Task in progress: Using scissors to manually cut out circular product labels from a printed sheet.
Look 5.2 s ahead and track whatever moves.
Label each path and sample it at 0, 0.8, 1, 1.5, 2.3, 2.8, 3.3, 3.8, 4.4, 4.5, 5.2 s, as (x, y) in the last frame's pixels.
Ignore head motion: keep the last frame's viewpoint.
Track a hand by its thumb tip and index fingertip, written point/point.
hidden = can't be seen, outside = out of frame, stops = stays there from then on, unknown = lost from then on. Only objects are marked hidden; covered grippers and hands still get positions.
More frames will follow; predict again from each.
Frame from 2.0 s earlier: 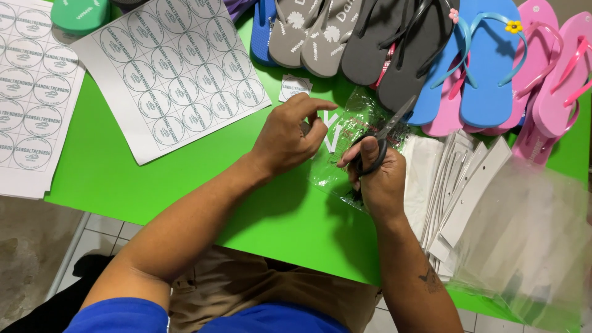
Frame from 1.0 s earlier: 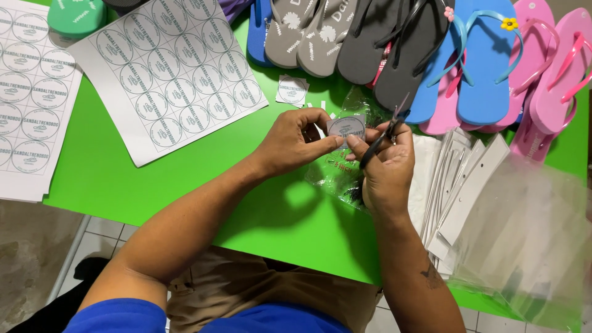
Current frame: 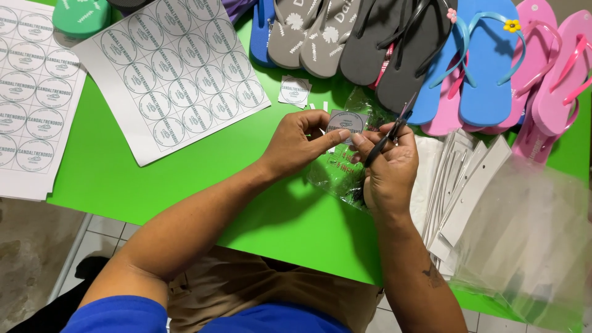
black-handled scissors: (390, 135) (338, 155) stops
small square paper label with round logo: (345, 127) (321, 102) stops
left hand: (344, 134)/(338, 136) (329, 109)/(322, 111) stops
right hand: (357, 134)/(383, 128) (331, 157)/(317, 177) (326, 158)/(315, 180) (326, 157)/(317, 183) (327, 159)/(318, 185) (327, 157)/(319, 185) (326, 157)/(318, 184) (326, 158)/(318, 186) stops

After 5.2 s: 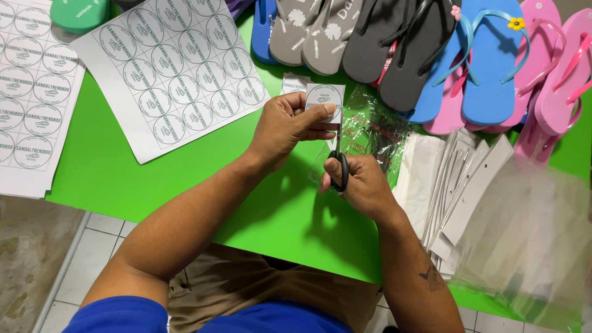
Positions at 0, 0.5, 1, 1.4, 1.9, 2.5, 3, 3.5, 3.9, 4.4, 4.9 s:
small square paper label with round logo: (325, 103) (321, 106) (323, 110) (323, 109) (323, 109) (324, 115) (324, 114) (323, 114) (323, 118) stops

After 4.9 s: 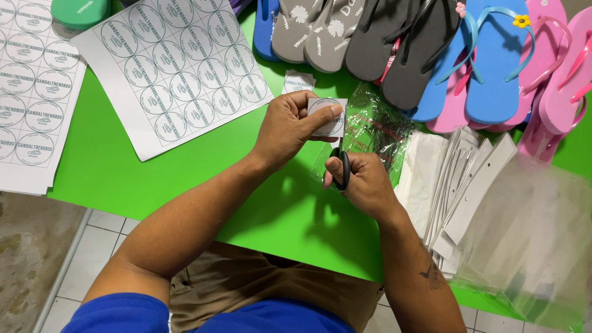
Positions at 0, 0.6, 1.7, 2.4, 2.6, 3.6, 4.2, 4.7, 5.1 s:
black-handled scissors: (340, 153) (339, 153) (341, 155) (342, 154) (341, 154) (412, 134) (399, 135) (389, 128) (365, 137)
small square paper label with round logo: (327, 117) (324, 118) (326, 122) (327, 122) (328, 122) (334, 122) (344, 121) (338, 110) (332, 103)
left hand: (338, 109)/(330, 113) (337, 107)/(329, 111) (340, 112)/(332, 115) (340, 113)/(331, 116) (340, 113)/(332, 116) (346, 131)/(342, 101) (347, 132)/(343, 93) (344, 119)/(331, 123) (338, 111)/(328, 115)
right hand: (326, 154)/(326, 182) (324, 157)/(325, 183) (326, 155)/(326, 184) (326, 155)/(326, 183) (325, 155)/(327, 183) (365, 128)/(381, 120) (352, 137)/(378, 126) (382, 130)/(357, 133) (367, 139)/(332, 154)

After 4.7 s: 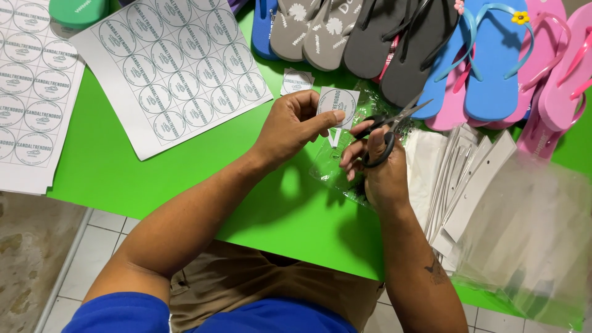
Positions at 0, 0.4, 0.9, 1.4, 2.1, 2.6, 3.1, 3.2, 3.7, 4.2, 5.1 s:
black-handled scissors: (388, 126) (364, 134) (342, 148) (342, 148) (368, 133) (399, 132) (422, 131) (422, 131) (413, 131) (401, 131) (348, 145)
small square paper label with round logo: (337, 107) (331, 100) (329, 98) (329, 99) (324, 93) (349, 119) (345, 104) (345, 104) (351, 121) (354, 116) (334, 94)
left hand: (343, 116)/(330, 120) (337, 109)/(327, 113) (336, 105)/(324, 112) (336, 106)/(325, 113) (331, 100)/(321, 95) (344, 130)/(341, 96) (334, 110)/(325, 79) (336, 110)/(325, 79) (340, 124)/(338, 90) (351, 126)/(343, 119) (337, 104)/(324, 111)
right hand: (381, 127)/(356, 130) (366, 137)/(331, 152) (335, 149)/(324, 174) (333, 149)/(325, 176) (363, 132)/(332, 149) (362, 128)/(389, 122) (393, 116)/(400, 118) (393, 117)/(400, 119) (372, 123)/(395, 118) (362, 129)/(388, 123) (345, 146)/(322, 166)

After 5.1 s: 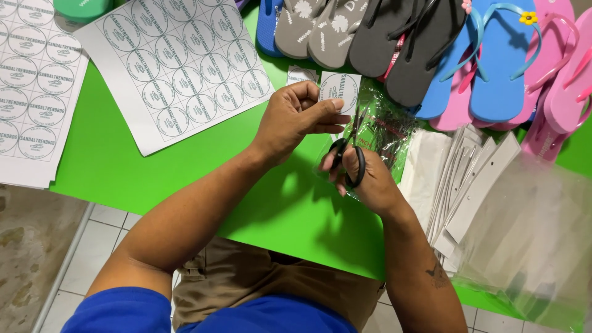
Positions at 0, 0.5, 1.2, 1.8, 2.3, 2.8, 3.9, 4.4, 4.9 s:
black-handled scissors: (352, 144) (348, 147) (347, 147) (347, 147) (346, 146) (345, 145) (356, 140) (423, 136) (428, 136)
small square paper label with round logo: (339, 93) (338, 93) (338, 94) (338, 95) (337, 94) (337, 93) (342, 96) (355, 118) (354, 128)
left hand: (342, 102)/(329, 110) (342, 103)/(327, 111) (341, 104)/(326, 111) (341, 104)/(325, 111) (342, 103)/(324, 109) (342, 102)/(326, 109) (344, 106)/(330, 112) (356, 134)/(350, 136) (349, 152)/(351, 103)
right hand: (349, 145)/(325, 165) (342, 146)/(325, 172) (342, 148)/(327, 174) (341, 149)/(328, 176) (339, 148)/(326, 176) (335, 148)/(325, 177) (354, 140)/(328, 166) (373, 127)/(399, 122) (377, 124)/(403, 119)

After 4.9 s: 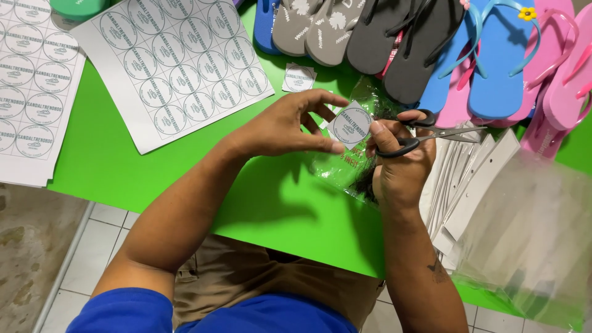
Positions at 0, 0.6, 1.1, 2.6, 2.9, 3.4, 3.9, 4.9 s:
black-handled scissors: (426, 133) (414, 133) (405, 134) (398, 135) (396, 135) (385, 140) (392, 133) (418, 132)
small square paper label with round logo: (352, 125) (281, 27) (297, 73) (297, 78) (297, 78) (297, 78) hidden hidden
printed sheet of round labels: (173, 61) (173, 61) (173, 61) (173, 61) (169, 62) (207, 80) (315, 63) (363, 48)
left hand: (347, 149)/(349, 100) (276, 40)/(275, 50) (293, 80)/(287, 91) (255, 44)/(259, 31) (225, 40)/(242, 34) (278, 65)/(278, 67) (355, 177)/(352, 159) (346, 126)/(343, 131)
right hand: (374, 121)/(401, 116) (372, 125)/(389, 120) (359, 127)/(380, 118) (350, 134)/(372, 124) (350, 133)/(371, 125) (336, 143)/(362, 126) (360, 125)/(392, 122) (386, 118)/(420, 116)

